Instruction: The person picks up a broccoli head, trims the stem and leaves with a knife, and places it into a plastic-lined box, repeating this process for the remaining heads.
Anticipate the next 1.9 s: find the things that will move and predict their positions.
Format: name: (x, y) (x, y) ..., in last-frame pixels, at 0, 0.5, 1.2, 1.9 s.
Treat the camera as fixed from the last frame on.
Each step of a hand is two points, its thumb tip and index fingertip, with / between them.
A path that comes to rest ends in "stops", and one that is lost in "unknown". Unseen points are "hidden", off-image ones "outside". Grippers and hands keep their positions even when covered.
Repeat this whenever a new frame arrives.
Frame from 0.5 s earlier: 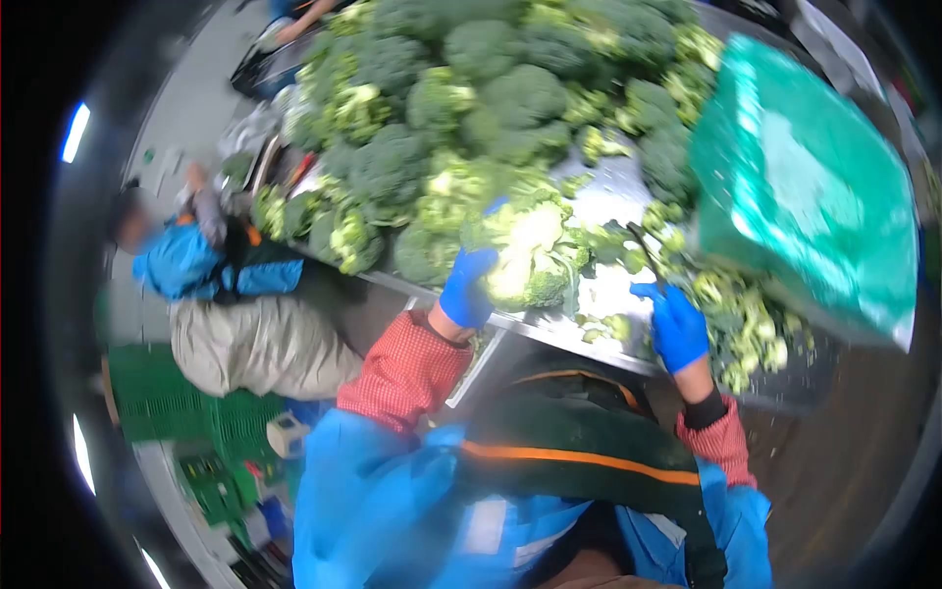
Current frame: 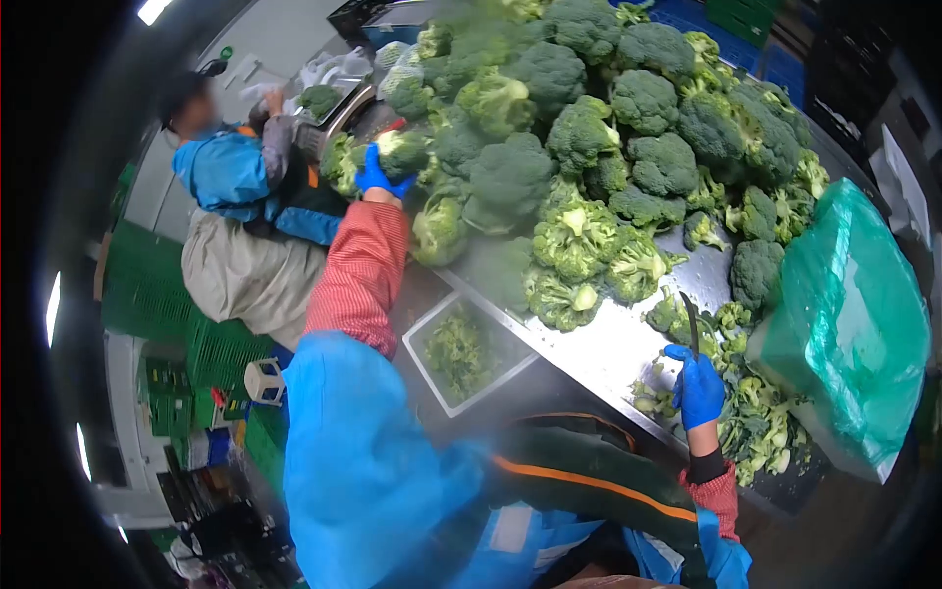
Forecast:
small knife: (693, 330) (742, 403) (782, 478) hidden
handful of broccoli pieces: (674, 320) (674, 320) (677, 360) (577, 366)
left hand: (372, 147)/(374, 150) (595, 278)/(606, 252) (687, 359)/(686, 336) (563, 395)/(572, 353)
right hand: (689, 360)/(677, 353) (778, 439)/(785, 428) (717, 322)/(743, 294) (598, 370)/(601, 335)

